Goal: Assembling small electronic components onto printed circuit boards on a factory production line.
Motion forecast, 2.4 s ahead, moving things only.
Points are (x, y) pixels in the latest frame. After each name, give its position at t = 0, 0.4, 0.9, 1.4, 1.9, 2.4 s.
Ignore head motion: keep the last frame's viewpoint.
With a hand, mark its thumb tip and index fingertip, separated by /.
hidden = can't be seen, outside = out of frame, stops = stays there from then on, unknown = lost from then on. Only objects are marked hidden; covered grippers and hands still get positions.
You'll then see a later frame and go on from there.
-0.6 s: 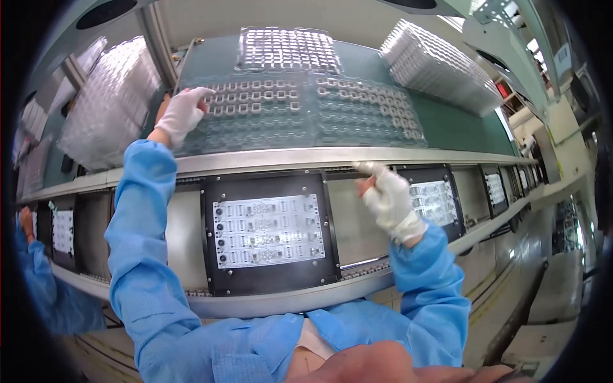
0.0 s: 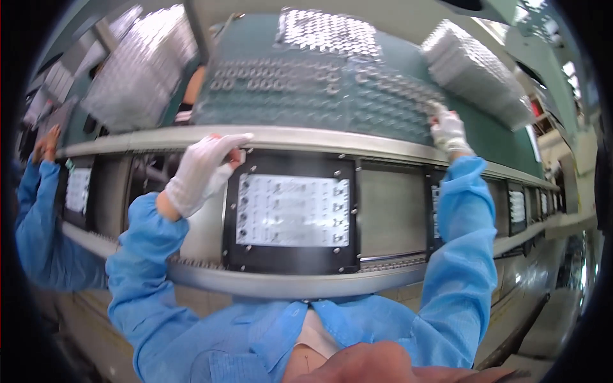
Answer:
small square metal component: (433, 116) (389, 140) (351, 174) (344, 179) (338, 185) (342, 184)
left hand: (232, 161)/(249, 135) (263, 178)/(278, 164) (258, 180)/(276, 168) (261, 183)/(278, 175) (254, 172)/(265, 153) (243, 170)/(255, 156)
right hand: (438, 121)/(435, 106) (396, 141)/(396, 111) (358, 179)/(358, 151) (353, 186)/(351, 156) (348, 190)/(331, 159) (352, 186)/(328, 163)

